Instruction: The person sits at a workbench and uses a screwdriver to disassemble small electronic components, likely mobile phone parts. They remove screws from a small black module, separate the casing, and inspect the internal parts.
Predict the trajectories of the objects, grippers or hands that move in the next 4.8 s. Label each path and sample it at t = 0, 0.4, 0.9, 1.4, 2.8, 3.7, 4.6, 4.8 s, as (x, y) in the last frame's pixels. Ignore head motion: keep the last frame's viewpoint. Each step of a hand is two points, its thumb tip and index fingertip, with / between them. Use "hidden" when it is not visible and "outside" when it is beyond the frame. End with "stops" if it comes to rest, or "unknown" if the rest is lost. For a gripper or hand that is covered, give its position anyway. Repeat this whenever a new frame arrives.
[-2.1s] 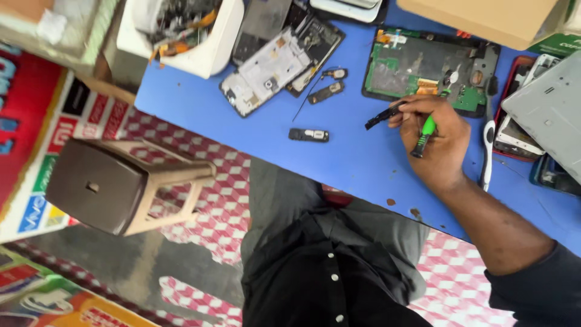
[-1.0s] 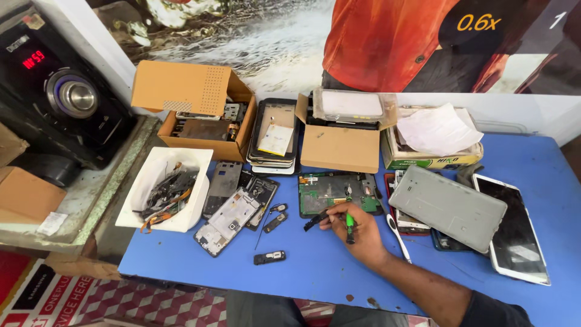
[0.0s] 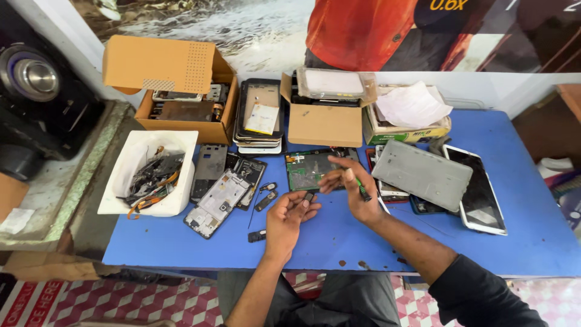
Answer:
green and black screwdriver: (361, 189) (362, 221) (352, 238) (345, 241) (331, 256) (338, 243) (334, 253) (332, 256)
small black phone speaker module: (306, 199) (306, 203) (313, 211) (315, 212) (316, 213) (313, 214) (309, 218) (308, 220)
left hand: (306, 203)/(309, 195) (307, 207)/(310, 193) (311, 215)/(317, 197) (313, 216)/(318, 198) (315, 218)/(318, 199) (313, 220)/(314, 198) (302, 211)/(308, 203) (300, 209)/(305, 205)
right hand: (350, 174)/(331, 161) (347, 213)/(335, 202) (338, 234)/(336, 222) (331, 236)/(330, 225) (322, 241)/(320, 230) (342, 245)/(327, 223) (328, 257)/(322, 231) (327, 259)/(321, 234)

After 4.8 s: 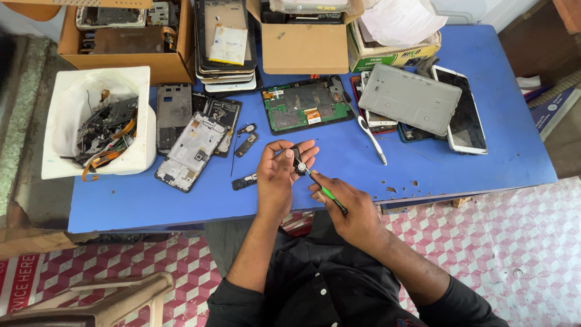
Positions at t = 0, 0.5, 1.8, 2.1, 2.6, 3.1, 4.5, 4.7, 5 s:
small round vibration motor: (301, 167) (303, 168) (308, 175) (312, 172) stops
left hand: (288, 148)/(292, 144) (286, 150)/(298, 144) (298, 167)/(302, 146) (297, 168)/(300, 147) (301, 171)/(303, 147) (304, 170)/(304, 146) (300, 167)/(301, 149) stops
right hand: (322, 196)/(313, 172) (324, 185)/(316, 170) (330, 192)/(324, 179) (332, 190)/(327, 177) (330, 190)/(325, 177) (331, 192)/(323, 176) (327, 190)/(325, 172) stops

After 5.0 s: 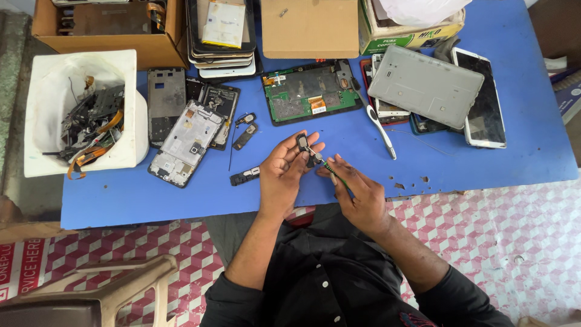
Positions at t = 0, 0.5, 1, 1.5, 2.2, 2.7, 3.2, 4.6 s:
green and black screwdriver: (334, 175) (332, 176) (327, 175) (327, 176) (327, 173) (327, 175) (348, 165) (352, 164)
small round vibration motor: (318, 157) (316, 158) (312, 160) (311, 160) (313, 158) (314, 160) (330, 150) (327, 149)
left hand: (305, 154)/(306, 132) (306, 156)/(306, 135) (300, 159)/(304, 138) (300, 155)/(302, 136) (302, 155)/(305, 135) (303, 157)/(300, 129) (304, 157)/(298, 128) (313, 153)/(318, 138)
right hand: (335, 175)/(330, 158) (335, 178)/(328, 159) (330, 175)/(324, 161) (328, 175)/(325, 162) (330, 172)/(327, 158) (330, 174)/(327, 160) (342, 168)/(340, 152) (342, 164)/(340, 154)

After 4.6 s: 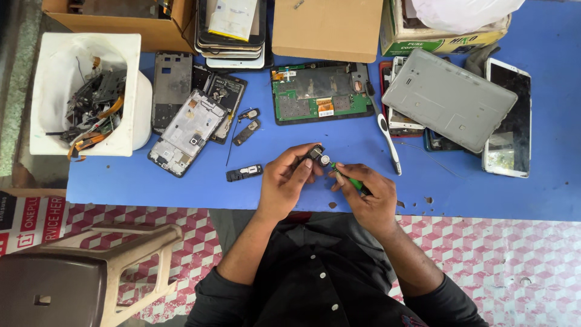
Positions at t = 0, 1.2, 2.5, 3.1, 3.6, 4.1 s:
green and black screwdriver: (350, 179) (340, 170) (341, 167) (347, 167) (343, 174) (336, 174)
small black phone speaker module: (310, 156) (288, 151) (269, 149) (292, 153) (290, 154) (283, 152)
small round vibration motor: (325, 160) (318, 153) (323, 153) (329, 143) (323, 157) (314, 161)
left hand: (310, 163)/(318, 146) (285, 154)/(284, 143) (260, 146)/(266, 134) (287, 154)/(287, 142) (288, 154)/(285, 145) (277, 151)/(283, 142)

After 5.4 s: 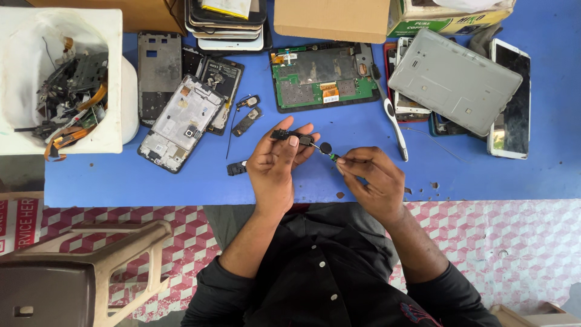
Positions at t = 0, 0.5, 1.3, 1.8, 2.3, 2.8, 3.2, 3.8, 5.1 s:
green and black screwdriver: (340, 162) (339, 163) (332, 162) (344, 168) (344, 162) (343, 166) (344, 165) (334, 167) (317, 165)
small round vibration motor: (325, 148) (325, 148) (319, 152) (322, 154) (323, 150) (319, 161) (320, 159) (320, 157) (312, 155)
right hand: (339, 165)/(343, 162) (337, 164)/(340, 162) (336, 171)/(334, 161) (340, 169)/(341, 161) (339, 165)/(344, 155) (342, 165)/(340, 158) (343, 164)/(340, 157) (334, 171)/(337, 162) (320, 181)/(319, 164)

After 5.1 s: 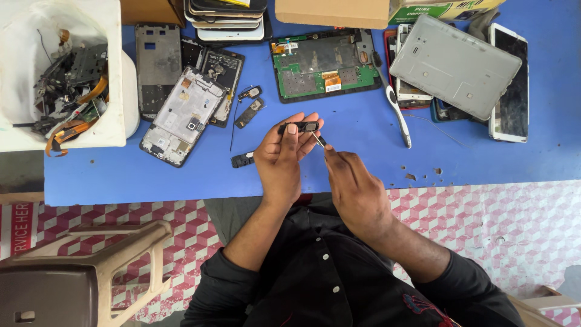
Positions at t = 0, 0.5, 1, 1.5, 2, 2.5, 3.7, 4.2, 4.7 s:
green and black screwdriver: (326, 150) (324, 151) (331, 147) (344, 154) (359, 146) (374, 137) (364, 138) (377, 146) (371, 138)
small black phone speaker module: (300, 127) (297, 126) (301, 126) (319, 135) (331, 130) (339, 127) stops
small round vibration motor: (321, 141) (320, 141) (325, 138) (338, 143) (352, 136) (368, 129) (356, 130) (358, 134) (363, 131)
left hand: (291, 126)/(302, 115) (286, 126)/(297, 116) (294, 128)/(303, 118) (315, 140)/(317, 134) (329, 130)/(334, 128) (336, 124)/(341, 125) (333, 132)/(339, 129) stops
right hand: (329, 166)/(328, 149) (327, 166)/(324, 151) (334, 163)/(330, 148) (350, 171)/(342, 154) (362, 157)/(361, 142) (378, 147)/(375, 136) (369, 152)/(364, 136) (371, 147)/(367, 136) (376, 152)/(372, 137)

